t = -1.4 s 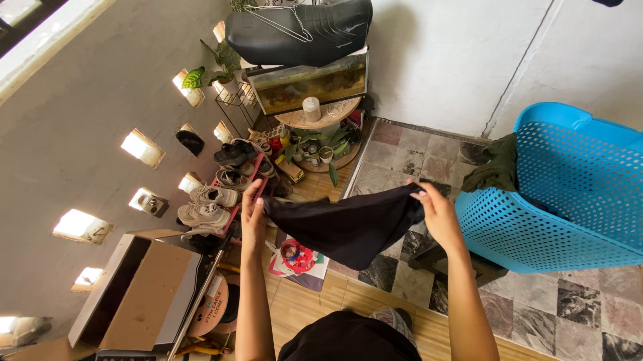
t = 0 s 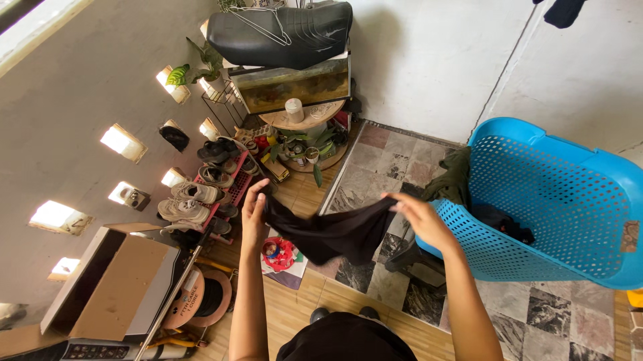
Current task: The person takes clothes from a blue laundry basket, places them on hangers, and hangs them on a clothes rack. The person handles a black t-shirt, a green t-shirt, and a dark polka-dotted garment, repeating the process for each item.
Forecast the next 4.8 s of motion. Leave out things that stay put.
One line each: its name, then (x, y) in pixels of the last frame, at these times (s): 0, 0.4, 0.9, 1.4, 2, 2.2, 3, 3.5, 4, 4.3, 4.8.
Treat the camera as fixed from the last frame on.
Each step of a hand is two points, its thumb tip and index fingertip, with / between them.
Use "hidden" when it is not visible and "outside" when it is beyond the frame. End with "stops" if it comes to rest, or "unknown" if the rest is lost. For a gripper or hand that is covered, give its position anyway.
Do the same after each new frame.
black t-shirt: (332, 233) (348, 223) (369, 245) (365, 238) (310, 184) (272, 180) (256, 149) (273, 140) (294, 114) (322, 96) (321, 89)
left hand: (264, 193)/(267, 180) (287, 198)/(282, 176) (293, 199)/(299, 201) (282, 203)/(293, 195) (236, 163)/(244, 153) (215, 150)/(227, 140) (202, 125)/(211, 114) (209, 121)/(211, 124) (240, 99)/(248, 94) (264, 85)/(269, 79) (266, 65)/(268, 63)
right hand: (396, 204)/(383, 191) (415, 221)/(395, 212) (433, 224)/(416, 215) (437, 204)/(421, 193) (382, 164)/(376, 154) (336, 175)/(327, 169) (320, 139)/(316, 133) (333, 116)/(327, 110) (358, 103)/(353, 103) (383, 80)/(377, 80) (374, 75)/(367, 75)

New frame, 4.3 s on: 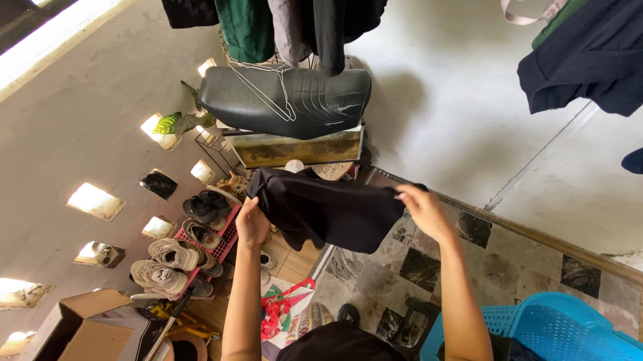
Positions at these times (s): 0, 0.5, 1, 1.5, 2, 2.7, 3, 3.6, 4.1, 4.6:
black t-shirt: (327, 211) (326, 202) (299, 195) (259, 172) (212, 160) (213, 172) (212, 166) (198, 169) (229, 188) (278, 199)
white wire hanger: (267, 90) (267, 90) (267, 90) (267, 90) (264, 94) (264, 95) (239, 88) (259, 140) (306, 165) (330, 220)
left hand: (255, 198)/(262, 181) (260, 173)/(263, 159) (236, 157)/(240, 145) (204, 145)/(210, 135) (196, 149)/(203, 139) (187, 151)/(194, 142) (185, 149)/(189, 139) (180, 147)/(182, 138) (197, 145)/(201, 141) (264, 167)/(274, 155)
right hand: (402, 197)/(395, 192) (393, 191)/(384, 185) (357, 174)/(349, 175) (316, 155)/(312, 155) (283, 113)/(290, 108) (280, 98)/(282, 101) (271, 107)/(269, 100) (305, 163)/(297, 157) (361, 200)/(354, 199) (371, 258)/(361, 259)

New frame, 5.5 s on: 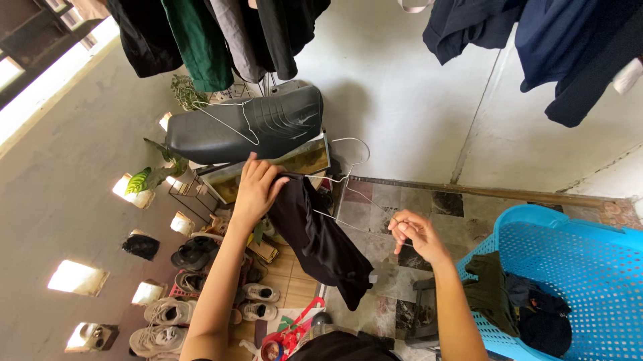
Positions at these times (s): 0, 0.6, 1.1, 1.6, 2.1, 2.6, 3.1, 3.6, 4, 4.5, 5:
black t-shirt: (320, 241) (285, 195) (286, 184) (295, 184) (311, 169) (308, 149) (309, 126) (335, 117) (358, 123) (411, 72) outside
white wire hanger: (347, 204) (336, 140) (304, 117) (265, 97) (258, 93) (276, 70) outside outside outside outside hidden
left hand: (288, 178)/(280, 169) (282, 134)/(273, 134) (250, 110)/(242, 111) (227, 99)/(223, 101) (232, 94)/(230, 96) (247, 71)/(245, 73) (222, 14)/(227, 28) outside outside outside outside
right hand: (398, 225)/(391, 229) (321, 193)/(317, 176) (312, 188)/(322, 177) (367, 146)/(373, 144) (376, 137)/(388, 142) (337, 110)/(349, 102) (368, 31)/(372, 19) outside (451, 6)/(458, 10) outside unknown

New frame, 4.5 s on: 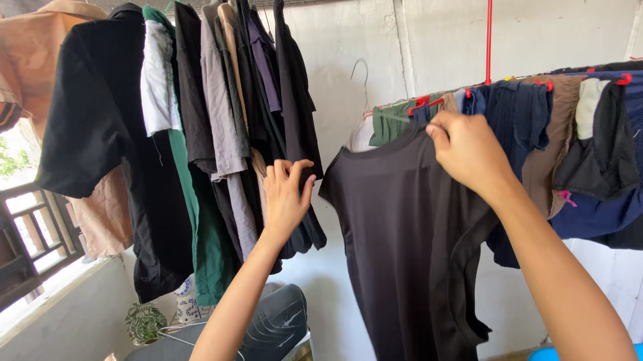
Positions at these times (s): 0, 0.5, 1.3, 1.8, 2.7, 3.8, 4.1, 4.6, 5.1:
black t-shirt: (412, 246) (383, 164) (338, 106) (332, 110) (357, 60) stops
white wire hanger: (370, 122) (369, 27) outside outside (336, 4) (336, 4) (336, 4) hidden hidden
charcoal short-sleeved shirt: (298, 105) (300, 85) (303, 76) (305, 77) (317, 112) (336, 105) (344, 115) stops
purple t-shirt: (264, 65) (264, 65) (264, 65) (264, 65) (264, 65) (312, 71) (334, 79) (337, 86) (337, 86)
long black garment: (273, 140) (273, 140) (273, 140) (273, 140) (273, 140) (273, 140) (319, 91) (296, 131) (287, 133)
left hand: (313, 178)/(309, 165) (314, 126)/(311, 115) (290, 123)/(291, 87) (286, 126)/(291, 90) (263, 38)/(256, 15) (287, 20)/(283, 18) (255, 31)/outside (269, 89)/(260, 81) (306, 173)/(297, 163)
right hand: (429, 124)/(433, 127) (409, 25)/(418, 33) outside (321, 9)/(319, 9) (282, 28)/(282, 12) (302, 20)/(309, 14) (281, 32)/(279, 10) (280, 51)/(265, 25) (286, 126)/(286, 119)

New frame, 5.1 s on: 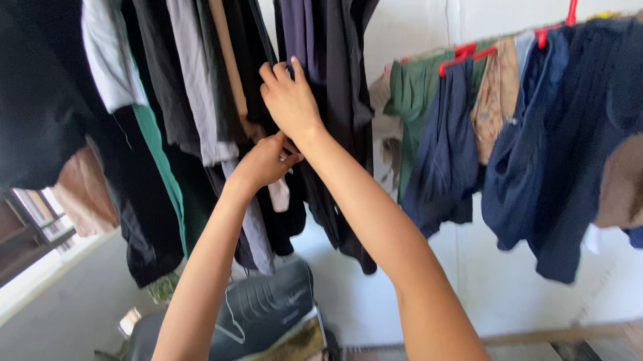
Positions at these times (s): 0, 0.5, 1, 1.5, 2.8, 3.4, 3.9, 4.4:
long black garment: (269, 110) (314, 205) hidden hidden hidden hidden hidden hidden
left hand: (300, 159)/(291, 144) (365, 285)/(372, 272) outside outside outside outside outside outside
right hand: (276, 96)/(276, 86) (341, 153)/(335, 137) (522, 329)/(521, 309) outside outside outside outside outside

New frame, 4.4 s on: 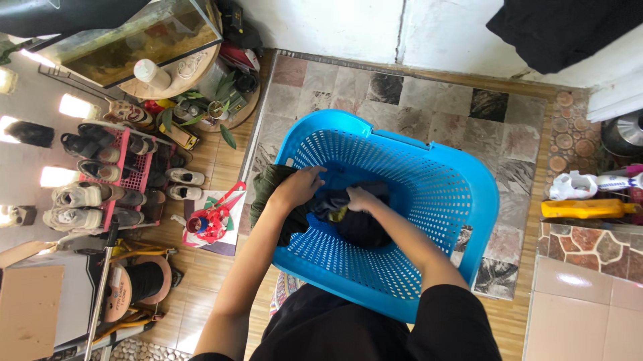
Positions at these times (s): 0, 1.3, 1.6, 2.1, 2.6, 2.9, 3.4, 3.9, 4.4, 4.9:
olive-brown garment: hidden hidden hidden hidden hidden hidden (387, 235) (388, 214) (356, 217) (387, 192)
dark purple-grey garment: (332, 203) (343, 190) (339, 175) (328, 206) (334, 207) (337, 208) (340, 219) (343, 206) (316, 204) (311, 169)
yellow-green cloth: (340, 213) hidden (344, 212) (345, 195) stops
left hand: (322, 183)/(324, 169) (320, 203)/(326, 186) (321, 174)/(317, 154) (324, 199)/(326, 184) (326, 197)/(322, 181) (331, 200)/(325, 182) (327, 199)/(323, 184) (330, 222)/(329, 175) (317, 175)/(323, 168) (280, 144)/(292, 131)
right hand: (347, 203)/(346, 186) (354, 188)/(360, 172) (367, 199)/(362, 190) (381, 204)/(379, 192) (378, 225)/(378, 213) (374, 231)/(376, 220) (378, 227)/(377, 221) (372, 204)/(380, 197) (377, 212)/(363, 178) (441, 188)/(426, 175)

